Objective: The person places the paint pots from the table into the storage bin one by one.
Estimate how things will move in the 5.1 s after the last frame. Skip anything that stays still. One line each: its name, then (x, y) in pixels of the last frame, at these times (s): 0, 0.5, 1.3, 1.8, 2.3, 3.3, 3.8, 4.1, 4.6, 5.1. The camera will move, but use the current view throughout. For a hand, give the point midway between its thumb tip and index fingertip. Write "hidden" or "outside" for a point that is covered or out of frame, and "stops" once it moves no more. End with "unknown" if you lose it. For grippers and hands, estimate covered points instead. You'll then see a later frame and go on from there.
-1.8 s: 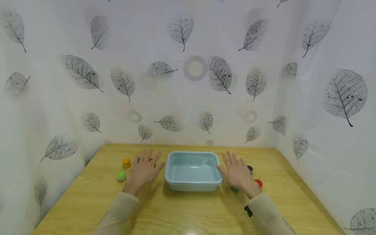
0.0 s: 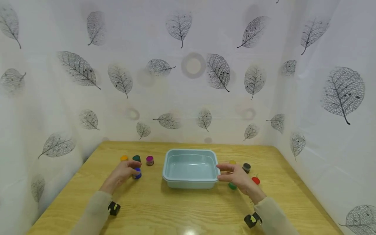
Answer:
blue paint pot: (137, 174) (137, 174) (141, 168) (148, 159) (157, 155) (180, 157) (190, 161) (195, 159) (199, 162) (200, 162)
left hand: (139, 169) (137, 172) (142, 167) (149, 157) (160, 154) (182, 158) (192, 161) (197, 161) (201, 163) (202, 163)

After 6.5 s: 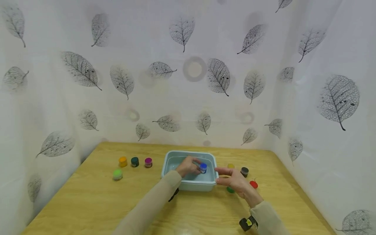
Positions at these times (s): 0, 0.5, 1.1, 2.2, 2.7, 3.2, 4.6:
left hand: (200, 169) (200, 164) (193, 158) (167, 157) (152, 155) (151, 158) (153, 163)

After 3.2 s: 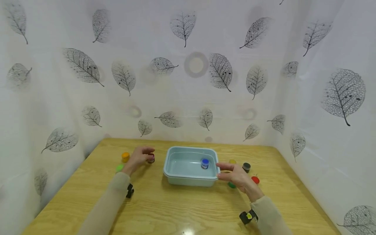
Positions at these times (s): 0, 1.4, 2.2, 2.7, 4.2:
magenta paint pot: (151, 158) (153, 158) (160, 149) (168, 149) (193, 157)
left hand: (153, 153) (155, 159) (163, 149) (172, 149) (195, 158)

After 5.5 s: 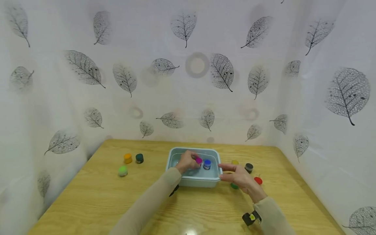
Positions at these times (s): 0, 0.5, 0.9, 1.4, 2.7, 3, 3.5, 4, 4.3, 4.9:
left hand: (199, 163) (198, 165) (199, 164) (199, 165) (187, 149) (181, 147) (170, 150) (156, 154) (149, 155) (133, 161)

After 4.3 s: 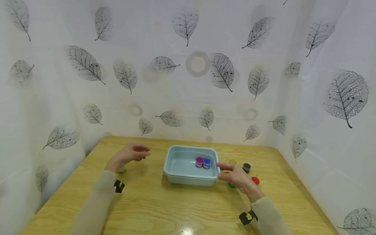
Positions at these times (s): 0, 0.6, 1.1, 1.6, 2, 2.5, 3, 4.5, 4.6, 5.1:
lime green paint pot: (122, 170) (122, 170) (122, 168) (121, 167) (123, 164) (124, 161) (131, 159) (159, 152) (160, 152) (169, 153)
left hand: (148, 152) (131, 158) (125, 165) (123, 168) (123, 164) (124, 160) (131, 159) (159, 151) (161, 151) (171, 153)

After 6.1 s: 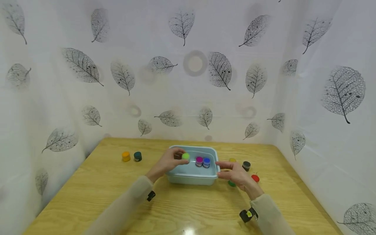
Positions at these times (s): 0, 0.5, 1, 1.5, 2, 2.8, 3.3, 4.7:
lime green paint pot: (186, 158) (192, 160) (198, 161) (203, 163) (204, 166) (206, 169) stops
left hand: (188, 159) (193, 161) (200, 163) (204, 164) (205, 168) (206, 170) (206, 169) (192, 154)

